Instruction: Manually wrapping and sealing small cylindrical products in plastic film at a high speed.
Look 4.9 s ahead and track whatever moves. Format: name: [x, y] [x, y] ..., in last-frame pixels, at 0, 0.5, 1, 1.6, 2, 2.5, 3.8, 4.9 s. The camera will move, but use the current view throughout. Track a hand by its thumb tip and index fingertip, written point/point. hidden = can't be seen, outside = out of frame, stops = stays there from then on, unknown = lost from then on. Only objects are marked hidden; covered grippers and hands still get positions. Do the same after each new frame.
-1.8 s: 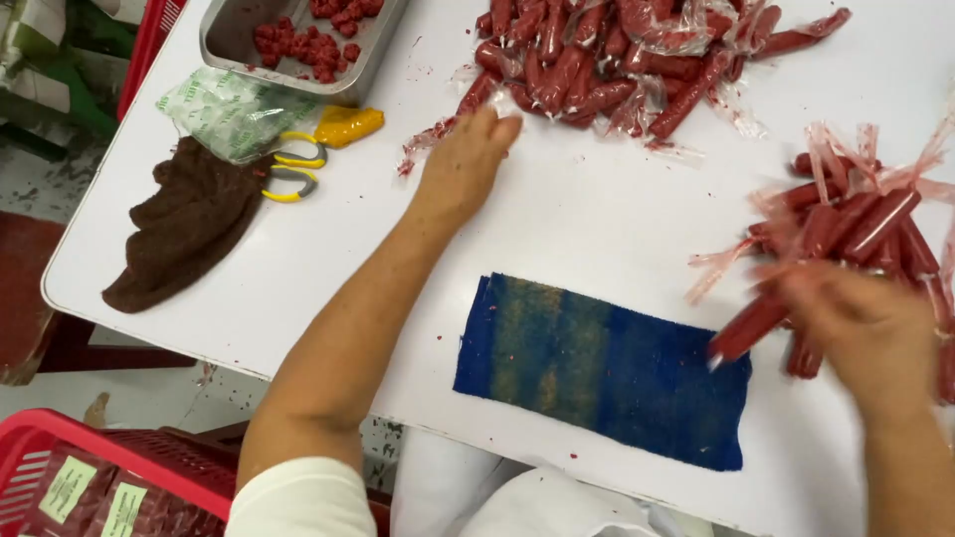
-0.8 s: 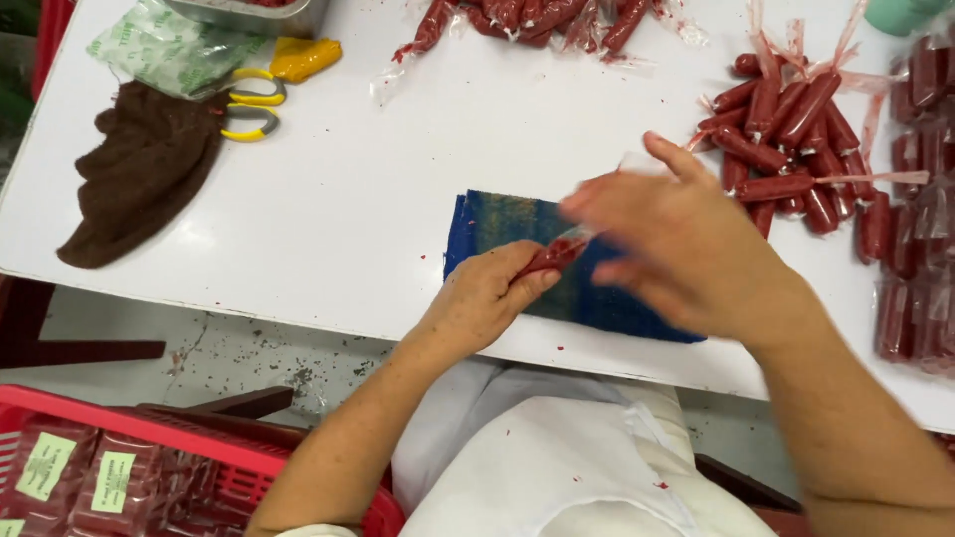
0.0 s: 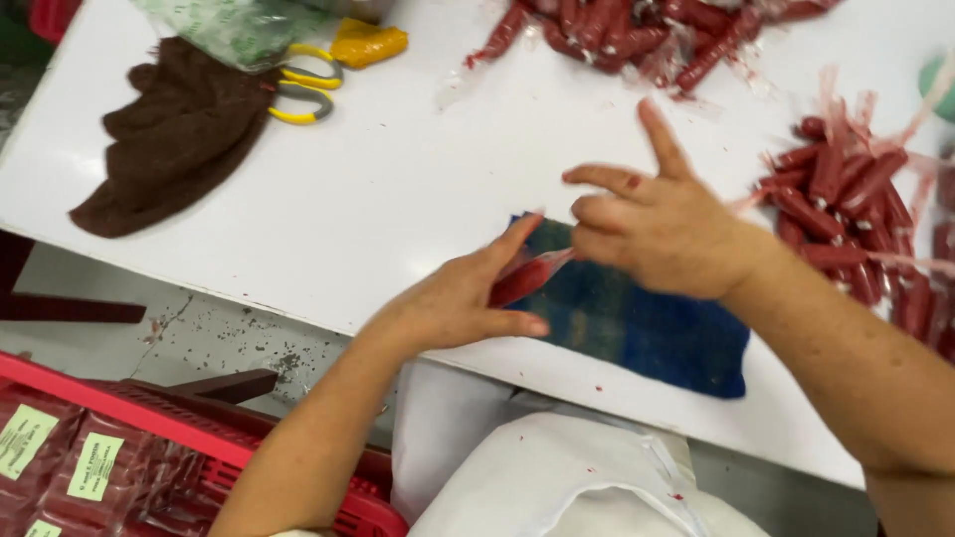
red sausage in plastic film: [521, 282] [418, 231] [489, 214] [665, 382] [623, 266] [655, 327] [870, 182] [870, 182]
red sausage in plastic film: hidden hidden hidden hidden hidden hidden [620, 12] [624, 319]
left hand: [547, 316]/[539, 228] [435, 189]/[442, 208] [503, 176]/[516, 182] [594, 369]/[613, 389] [662, 316]/[668, 336] [705, 373]/[686, 326] [642, 24]/[602, 22] [659, 342]/[624, 349]

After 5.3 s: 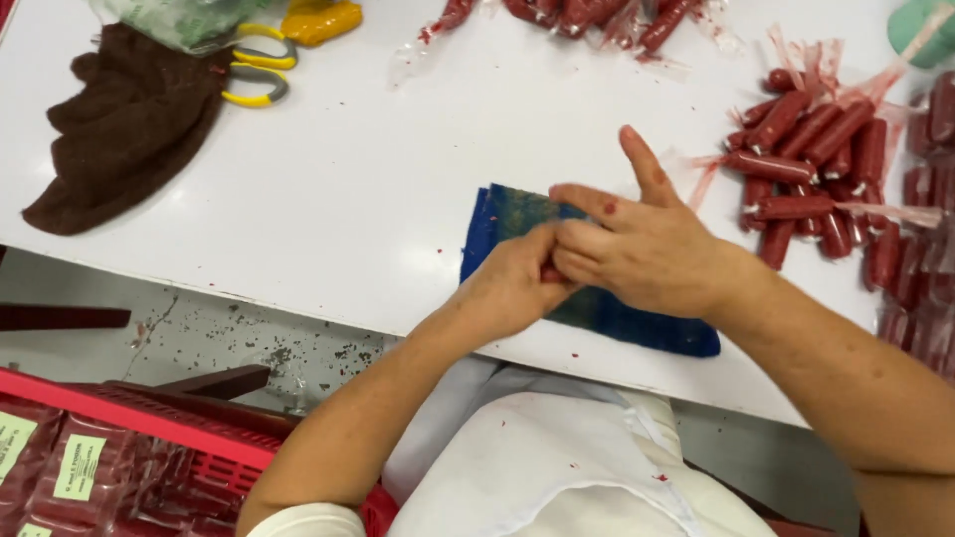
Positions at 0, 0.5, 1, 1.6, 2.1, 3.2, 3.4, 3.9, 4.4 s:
red sausage in plastic film: [552, 270] [453, 220] [290, 83] [611, 283] [601, 375] [630, 275] [648, 274] [868, 145] [868, 145]
red sausage in plastic film: hidden hidden hidden hidden hidden hidden hidden outside [611, 164]
left hand: [572, 281]/[562, 263] [482, 198]/[484, 170] [319, 59]/[326, 65] [451, 310]/[456, 266] [609, 346]/[613, 346] [637, 274]/[639, 253] [684, 272]/[687, 275] [696, 23]/outside [651, 147]/[648, 165]
right hand: [580, 247]/[578, 249] [488, 141]/[513, 145] [327, 40]/[284, 49] [585, 293]/[579, 290] [660, 355]/[654, 350] [611, 276]/[642, 241] [640, 274]/[635, 249] [888, 120]/[943, 62] [651, 171]/[653, 128]

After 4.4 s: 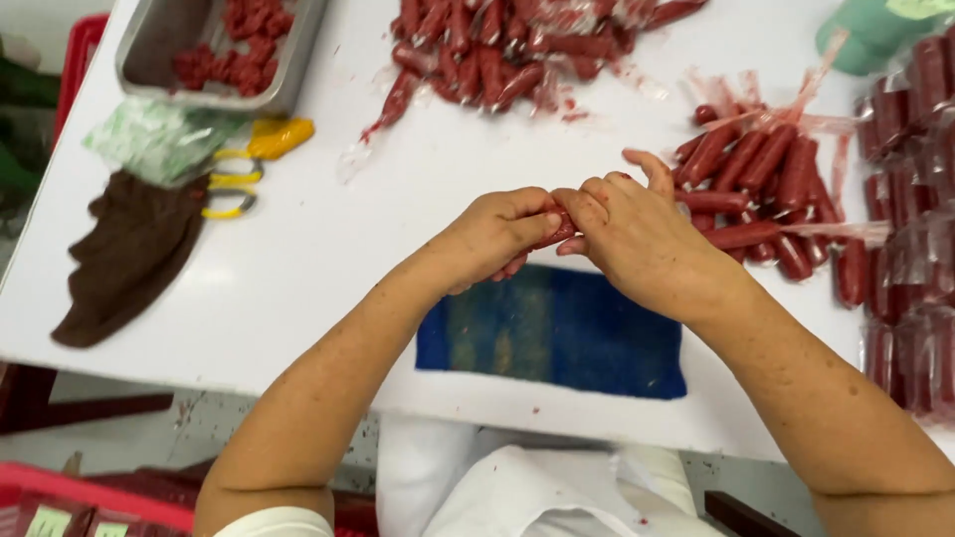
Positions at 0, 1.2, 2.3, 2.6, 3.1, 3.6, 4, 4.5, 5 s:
red sausage in plastic film: [549, 228] [373, 368] [533, 334] [514, 380] [545, 350] [563, 323] [602, 326] [854, 217] [854, 217]
red sausage in plastic film: hidden hidden hidden hidden hidden hidden hidden [522, 117] [512, 327]
left hand: [554, 220]/[557, 236] [367, 346]/[386, 343] [503, 429]/[510, 444] [541, 393]/[548, 388] [570, 401]/[545, 348] [546, 330]/[550, 314] [508, 220]/[509, 218] [528, 149]/[520, 153] [526, 332]/[533, 332]
right hand: [565, 238]/[558, 202] [322, 30]/[289, 18] [525, 404]/[509, 405] [565, 382]/[567, 380] [560, 371]/[544, 376] [537, 333]/[561, 305] [595, 294]/[578, 314] [631, 261]/[593, 239] [575, 277]/[579, 206]

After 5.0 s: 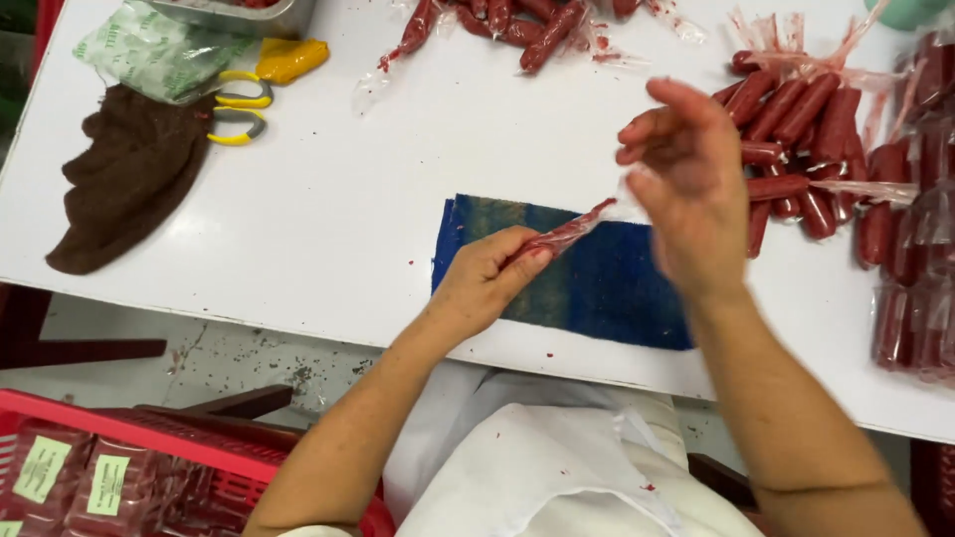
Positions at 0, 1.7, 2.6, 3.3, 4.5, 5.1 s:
red sausage in plastic film: [534, 249] [244, 179] [444, 197] [541, 301] [594, 280] [608, 288]
left hand: [549, 253]/[555, 257] [298, 181]/[316, 167] [423, 159]/[452, 183] [517, 373]/[520, 384] [602, 318]/[576, 289] [614, 283]/[625, 282]

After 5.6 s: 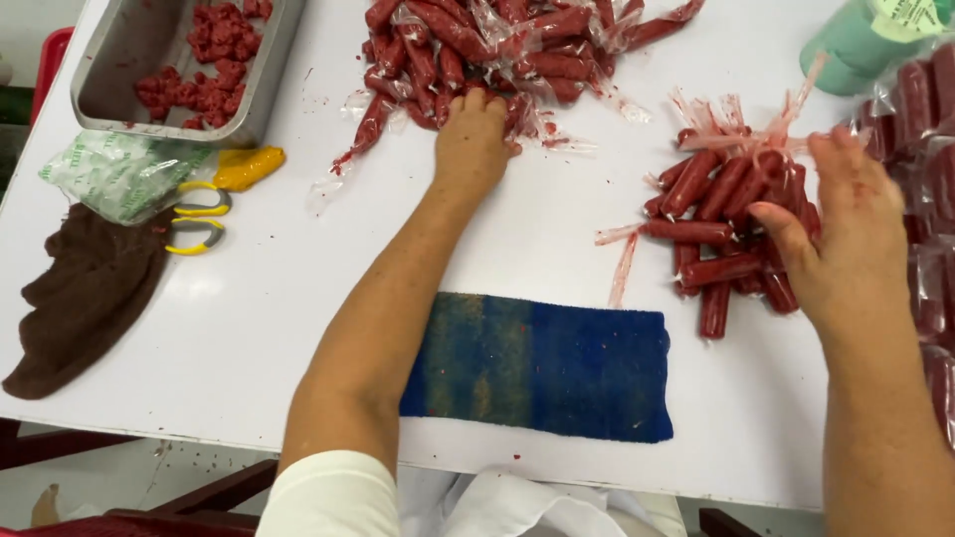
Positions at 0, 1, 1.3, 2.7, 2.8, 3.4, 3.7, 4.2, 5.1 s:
red sausage in plastic film: [768, 172] [740, 215] stops
red sausage in plastic film: [504, 122] [531, 475] [554, 424] [457, 366] [457, 349] [512, 408] [521, 409] [545, 398] [539, 392]
left hand: [517, 138]/[500, 108] [467, 294]/[488, 359] outside/[343, 476] [511, 362]/[523, 381] [504, 364]/[516, 361] [514, 392]/[514, 416] [532, 417]/[509, 400] [544, 418]/[540, 390] [542, 406]/[529, 382]
right hand: [750, 212]/[781, 157] [528, 387]/[515, 395] [527, 398]/[515, 410] [501, 350]/[500, 345] [499, 347]/[498, 336] [544, 403]/[524, 396] [576, 403]/[531, 411] [603, 408]/[539, 411] [548, 435]/[530, 368]

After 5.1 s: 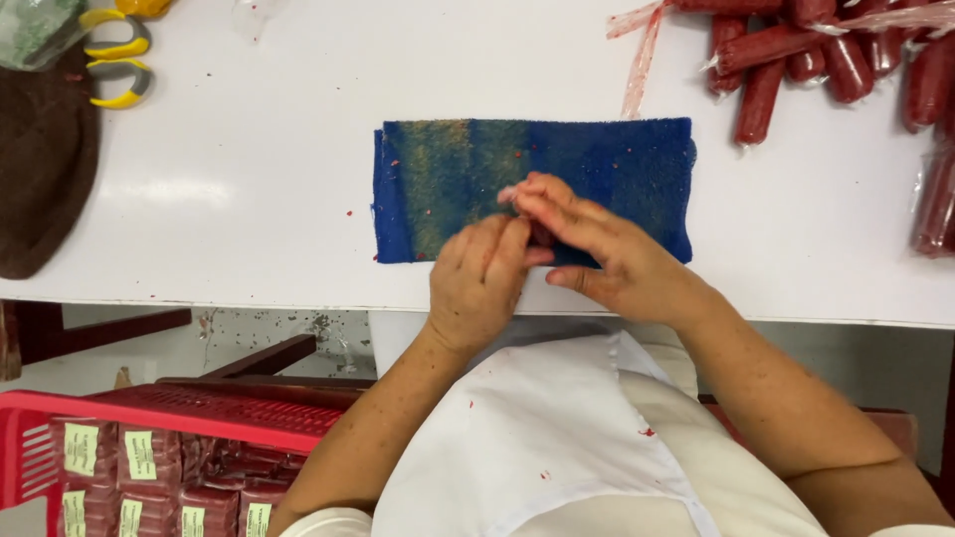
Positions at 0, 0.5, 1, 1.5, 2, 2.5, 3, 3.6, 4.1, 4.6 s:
red sausage in plastic film: [537, 228] [565, 222] [581, 189] outside outside outside outside outside outside hidden
red sausage in plastic film: hidden hidden outside outside [472, 121] [368, 271] [243, 264] outside [91, 227] [457, 245]
left hand: [543, 246]/[526, 219] [547, 206]/[533, 208] [580, 171]/[592, 172] outside [517, 141]/[504, 152] [477, 267]/[461, 237] [394, 252]/[405, 162] [195, 165]/[208, 159] [290, 216]/[309, 212] [478, 300]/[483, 307]
right hand: [549, 274]/[526, 202] [530, 219]/[543, 193] [569, 195]/[556, 187] outside outside [487, 190]/[503, 211] [411, 171]/[411, 183] outside [367, 159]/[393, 172] [517, 291]/[503, 307]

